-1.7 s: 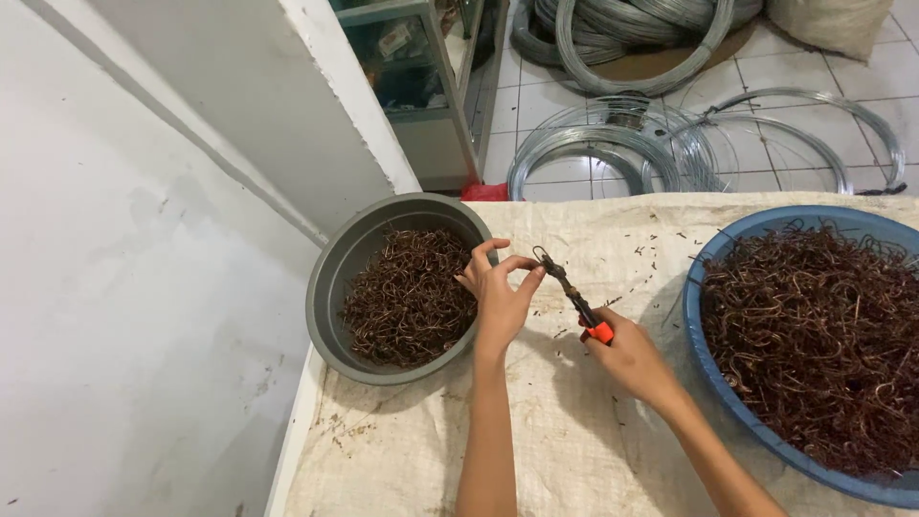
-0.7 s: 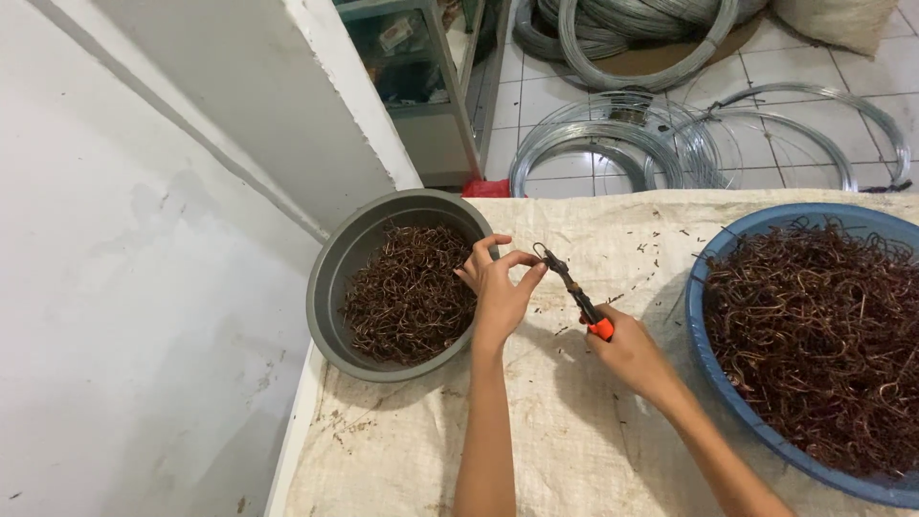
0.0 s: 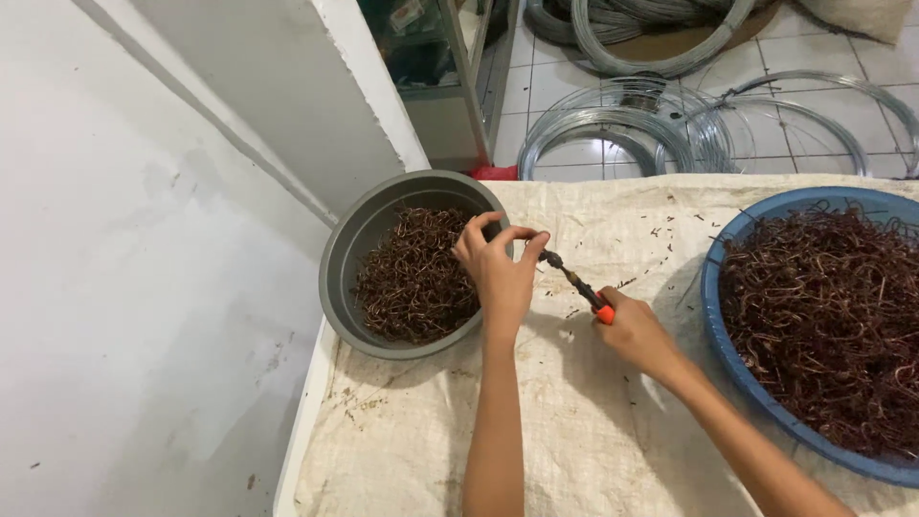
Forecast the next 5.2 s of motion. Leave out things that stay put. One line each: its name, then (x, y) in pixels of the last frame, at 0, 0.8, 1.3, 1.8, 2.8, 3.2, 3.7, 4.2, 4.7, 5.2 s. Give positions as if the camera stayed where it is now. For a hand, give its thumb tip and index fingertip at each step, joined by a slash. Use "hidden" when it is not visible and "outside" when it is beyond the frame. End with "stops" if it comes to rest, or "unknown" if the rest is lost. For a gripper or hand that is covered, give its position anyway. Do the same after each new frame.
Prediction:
small bent copper wire piece: (541, 251) (545, 272) (535, 262) hidden hidden hidden hidden hidden hidden hidden
left hand: (547, 238)/(534, 244) (540, 266)/(536, 266) (531, 267)/(528, 265) (752, 291)/(749, 276) (433, 305)/(418, 300) (420, 293)/(408, 290) (421, 290)/(410, 285) (430, 285)/(413, 286) (421, 286)/(411, 297) (401, 292)/(392, 302)
right hand: (596, 330)/(594, 315) (614, 311)/(620, 297) (593, 331)/(627, 300) (593, 340)/(615, 307) (496, 297)/(485, 285) (463, 290)/(460, 278) (446, 298)/(442, 282) (443, 302)/(443, 290) (450, 298)/(453, 295) (441, 290)/(435, 273)

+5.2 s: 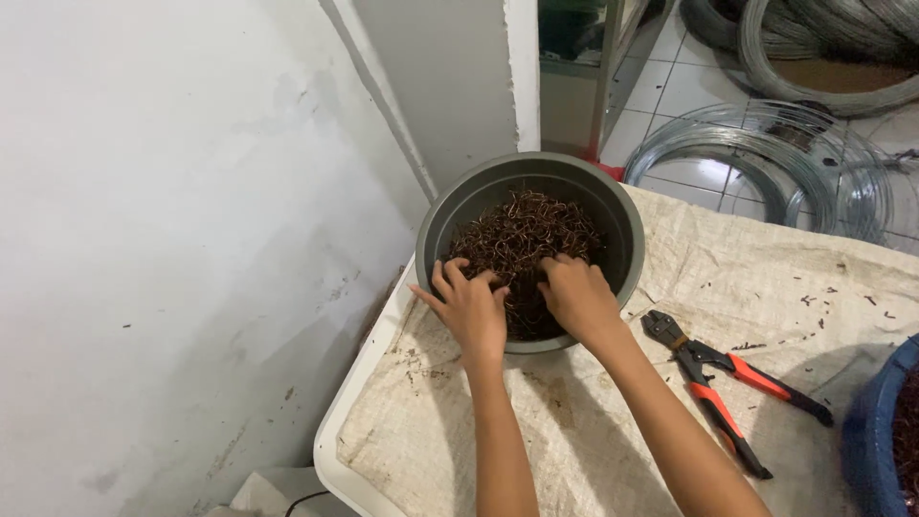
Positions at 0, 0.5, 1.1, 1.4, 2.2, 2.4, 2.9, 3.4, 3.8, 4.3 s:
black and orange wire cutters: (719, 378) (719, 378) (719, 378) (719, 378) (724, 380) (720, 368) (750, 359) stops
small bent copper wire piece: hidden hidden (544, 265) (611, 278) (706, 316) (695, 308) (699, 297) (684, 289) (684, 291) (693, 294)
left hand: (506, 277)/(494, 284) (500, 265)/(498, 275) (545, 268)/(536, 269) (612, 287)/(600, 280) (704, 340)/(687, 331) (697, 335)/(679, 324) (707, 315)/(687, 312) (692, 309)/(674, 308) (689, 309)/(671, 309) (697, 303)/(672, 304)
right hand: (545, 286)/(543, 266) (539, 281)/(535, 260) (550, 263)/(551, 258) (613, 268)/(609, 265) (726, 385)/(750, 370) (710, 388)/(737, 372) (717, 375)/(727, 375) (738, 395)/(740, 358) (738, 385)/(741, 360) (728, 388)/(740, 358)

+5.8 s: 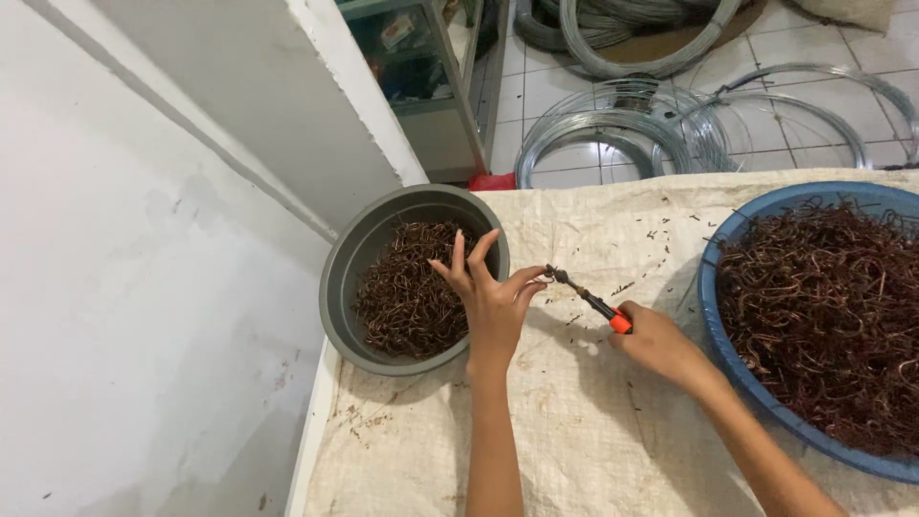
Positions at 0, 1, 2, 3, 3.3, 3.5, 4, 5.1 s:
black and orange wire cutters: (612, 316) (607, 316) (606, 311) (611, 301) (604, 296) (603, 299) (607, 306) (620, 318)
small bent copper wire piece: (550, 274) (550, 267) (545, 265) (541, 271) (533, 277) (530, 282) (535, 287) hidden
left hand: (548, 281)/(538, 269) (547, 274)/(539, 271) (546, 270)/(535, 266) (539, 268)/(535, 268) (530, 279)/(526, 280) (526, 285)/(521, 285) (534, 287)/(527, 287) (472, 290)/(462, 279)
right hand: (607, 339)/(614, 324) (602, 338)/(607, 323) (599, 335)/(605, 326) (604, 319)/(607, 305) (606, 307)/(610, 297) (603, 314)/(607, 301) (589, 337)/(622, 298) (562, 312)/(566, 294)

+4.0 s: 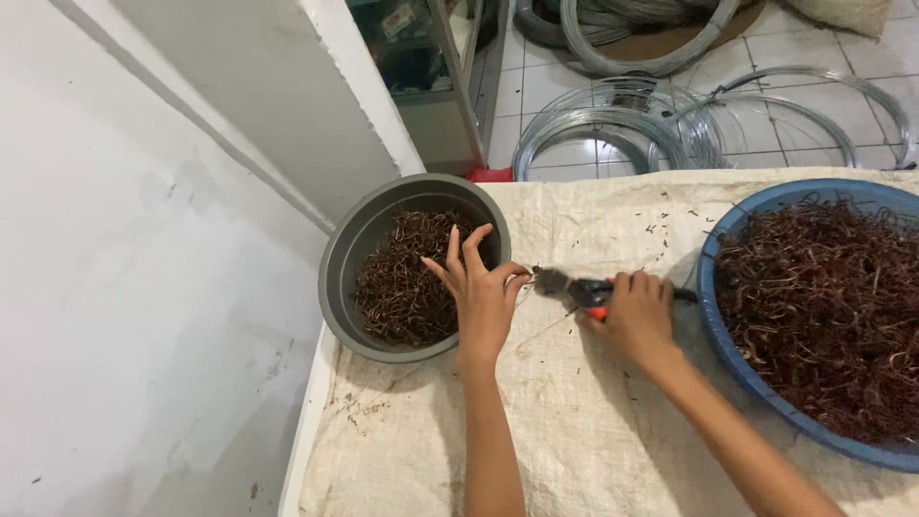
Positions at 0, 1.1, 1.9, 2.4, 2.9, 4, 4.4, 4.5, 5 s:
small twisted copper wire piece: hidden hidden hidden hidden (441, 277) (537, 270) (529, 269) (524, 263) (532, 261)
left hand: (531, 276)/(524, 275) (470, 278)/(460, 267) (417, 302)/(408, 302) (410, 291)/(405, 290) (417, 277)/(411, 280) (539, 269)/(530, 271) (525, 264)/(516, 268) (520, 258)/(511, 265) (523, 248)/(519, 259)
right hand: (584, 327)/(617, 289) (558, 302)/(562, 284) (444, 281)/(446, 275) (430, 275)/(435, 268) (451, 274)/(452, 272) (603, 356)/(619, 293) (601, 324)/(623, 288) (599, 319)/(626, 285) (597, 318)/(607, 314)

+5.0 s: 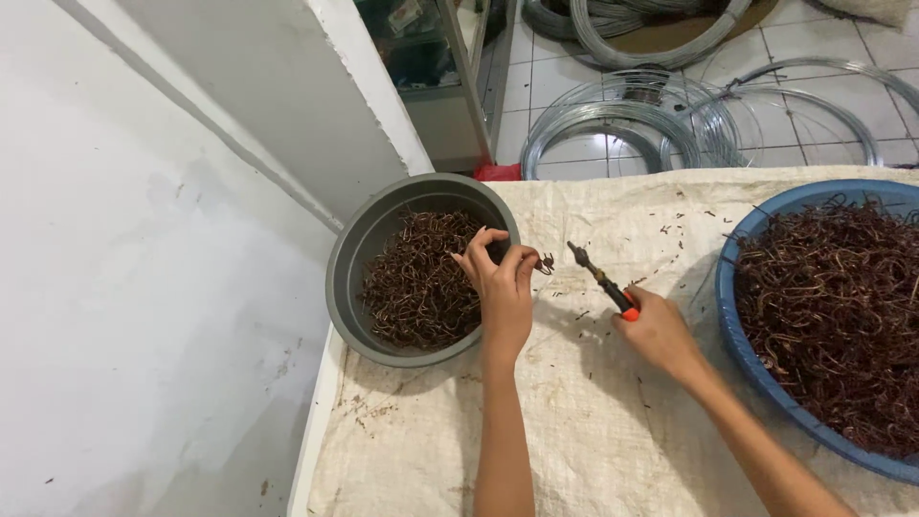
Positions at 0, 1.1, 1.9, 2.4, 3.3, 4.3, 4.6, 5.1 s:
black and orange wire cutters: (625, 302) (611, 294) (610, 297) (625, 305) (614, 312) stops
left hand: (537, 252)/(532, 263) (533, 253)/(527, 264) (528, 254)/(525, 265) (529, 255)/(526, 268) (532, 257)/(531, 268) (546, 243)/(540, 258) (548, 244)/(540, 256) (557, 246)/(546, 255)
right hand: (611, 322)/(621, 317) (606, 311)/(614, 312) (609, 322)/(620, 312) (614, 325)/(623, 331) (603, 330)/(609, 322) (614, 333)/(619, 335) (614, 342)/(618, 346) (616, 337)/(611, 331)

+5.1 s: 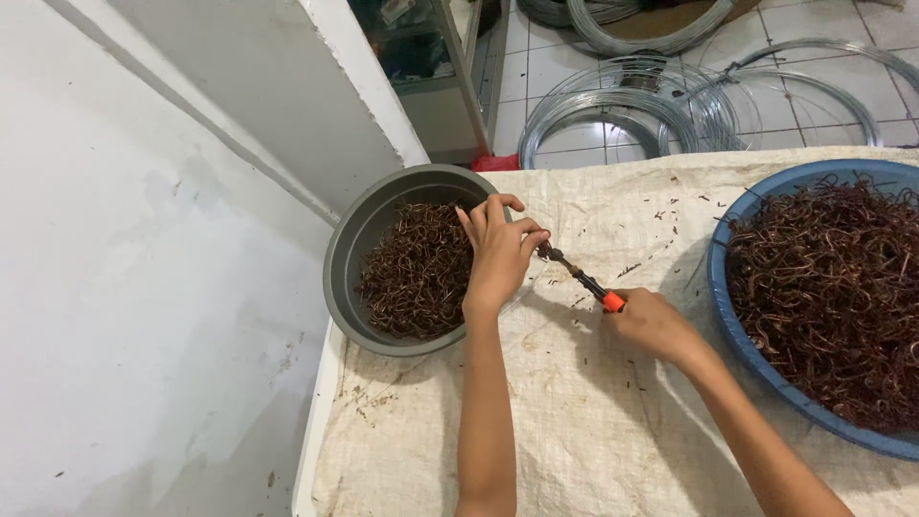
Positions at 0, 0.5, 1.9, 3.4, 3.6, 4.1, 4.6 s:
black and orange wire cutters: (605, 296) (605, 299) (607, 295) (612, 291) (614, 288) (621, 294) (624, 284)
small twisted copper wire piece: (543, 250) (543, 250) (547, 244) (556, 235) (556, 232) (569, 231) (567, 229)
left hand: (550, 232)/(540, 241) (546, 233)/(538, 243) (547, 225)/(546, 241) (563, 219)/(556, 227) (563, 214)/(555, 224) (576, 213)/(568, 219) (570, 217)/(565, 218)
right hand: (612, 322)/(608, 316) (605, 323)/(604, 307) (605, 320)/(609, 308) (607, 315)/(610, 310) (608, 307)/(612, 304) (614, 310)/(620, 304) (615, 302)/(621, 295)

